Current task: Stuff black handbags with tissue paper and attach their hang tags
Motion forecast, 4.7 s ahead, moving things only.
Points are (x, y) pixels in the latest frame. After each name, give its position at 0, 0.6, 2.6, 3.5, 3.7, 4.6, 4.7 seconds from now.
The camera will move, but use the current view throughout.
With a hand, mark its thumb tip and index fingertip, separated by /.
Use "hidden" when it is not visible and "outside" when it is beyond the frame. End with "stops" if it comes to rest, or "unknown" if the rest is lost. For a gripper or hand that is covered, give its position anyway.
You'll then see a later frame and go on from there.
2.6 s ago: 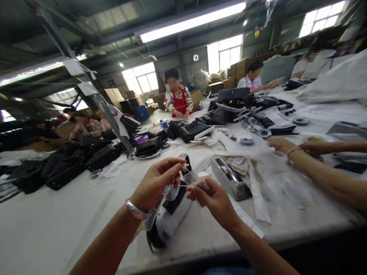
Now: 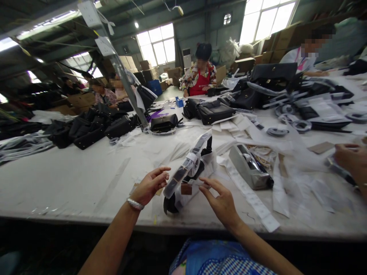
black handbag with tissue wrap and coiled strap: (188, 176) (188, 176) (188, 176) (188, 176) (188, 176) (181, 182) (182, 182)
brown and white hang tag with string: (187, 189) (195, 193) (186, 199) (168, 188) (172, 196) (155, 209) (157, 210)
left hand: (168, 174)/(170, 170) (182, 168)/(183, 166) (165, 177)/(165, 167) (172, 187)/(170, 169) (173, 185)/(174, 172) (147, 209)/(145, 204) (147, 211)/(143, 206)
right hand: (202, 187)/(199, 180) (199, 192)/(194, 185) (187, 199)/(182, 196) (175, 186)/(170, 182) (174, 189)/(173, 189) (179, 173)/(170, 170) (178, 171)/(170, 168)

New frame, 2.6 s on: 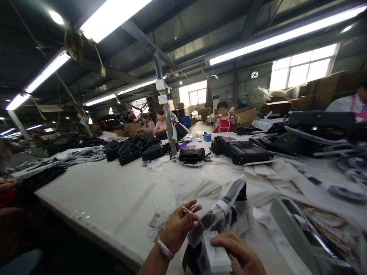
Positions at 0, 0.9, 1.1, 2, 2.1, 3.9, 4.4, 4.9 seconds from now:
black handbag with tissue wrap and coiled strap: (219, 228) (219, 228) (219, 228) (210, 227) (211, 227) (214, 233) (227, 207) hidden
brown and white hang tag with string: (216, 253) (198, 228) (202, 240) (176, 254) (177, 256) hidden hidden hidden
left hand: (194, 214)/(193, 203) (203, 228)/(201, 206) (205, 227)/(206, 211) (169, 250)/(165, 243) (168, 253)/(164, 244) (199, 244)/(199, 244) unknown
right hand: (218, 252)/(211, 246) (205, 229)/(200, 222) (205, 231)/(203, 231) (209, 214)/(200, 208) (209, 212)/(200, 205) (233, 260)/outside (250, 258)/(243, 221) (304, 194)/(305, 180)

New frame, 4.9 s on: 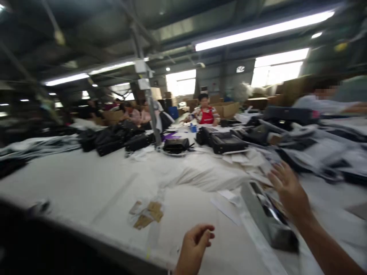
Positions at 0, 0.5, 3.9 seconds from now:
left hand: (212, 228)/(214, 227) (123, 248)/(123, 241) unknown
right hand: (266, 174)/(268, 163) (197, 228)/(193, 222) (97, 252)/(89, 244)

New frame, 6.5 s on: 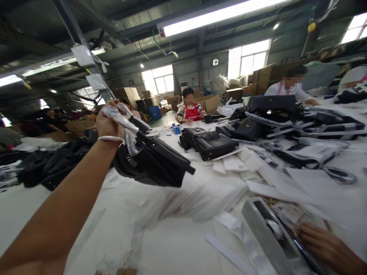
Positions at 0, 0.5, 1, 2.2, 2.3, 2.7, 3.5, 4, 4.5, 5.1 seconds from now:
black handbag with gold clasp: (154, 160) outside outside stops
white tissue paper sheet: hidden hidden hidden hidden hidden hidden (154, 186) (150, 190) outside outside
left hand: (113, 102)/(119, 103) (113, 156)/(145, 152) (144, 238)/(148, 228) outside outside outside unknown

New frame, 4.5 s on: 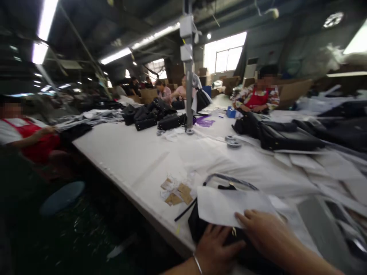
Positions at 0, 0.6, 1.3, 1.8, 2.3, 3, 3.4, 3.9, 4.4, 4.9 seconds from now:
white tissue paper sheet: (232, 208) (231, 221) (234, 220) (233, 226) (233, 224) (236, 226) (235, 224) (236, 225) (236, 228) (234, 224)
left hand: (234, 256)/(242, 243) (231, 257)/(237, 244) (233, 258)/(237, 245) (233, 258)/(235, 242) (236, 267)/(241, 260) (229, 236)/(233, 221) (228, 236)/(232, 221) (229, 239)/(235, 226) (225, 247)/(232, 228) (225, 246)/(229, 227)
right hand: (250, 228)/(239, 221) (233, 240)/(226, 215) (238, 224)/(233, 208) (235, 242)/(224, 216) (234, 238)/(225, 215) (243, 240)/(236, 230) (242, 241)/(234, 231) (243, 243)/(234, 230) (247, 262)/(235, 230) (250, 260)/(237, 222)

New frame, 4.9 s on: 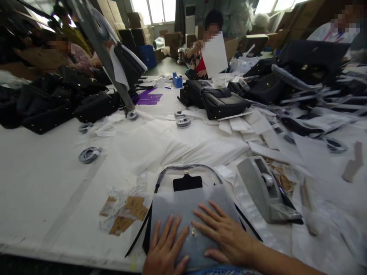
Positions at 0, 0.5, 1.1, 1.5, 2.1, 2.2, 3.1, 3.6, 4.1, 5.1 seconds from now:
black handbag with gold clasp: (192, 223) (192, 223) (192, 223) (192, 223) (192, 223) (192, 223) (195, 233) (192, 235) (193, 234) (195, 236)
white tissue paper sheet: (193, 222) (190, 204) (190, 209) (190, 209) (194, 223) (195, 226) (199, 255) stops
left hand: (187, 252)/(188, 230) (174, 221)/(180, 214) (184, 210)/(178, 203) (183, 205)/(177, 199) (196, 249)/(196, 218) (195, 258)/(197, 220) (193, 248)/(196, 222) (195, 250)/(197, 225) (194, 256)/(190, 235) outside/(202, 255)
right hand: (210, 259)/(194, 225) (209, 216)/(197, 203) (199, 206)/(201, 199) (197, 203)/(203, 202) (198, 205)/(203, 201) (197, 204)/(202, 200) (190, 209)/(184, 193) (202, 238)/(189, 226) (196, 238)/(189, 224) (195, 228)/(192, 231)

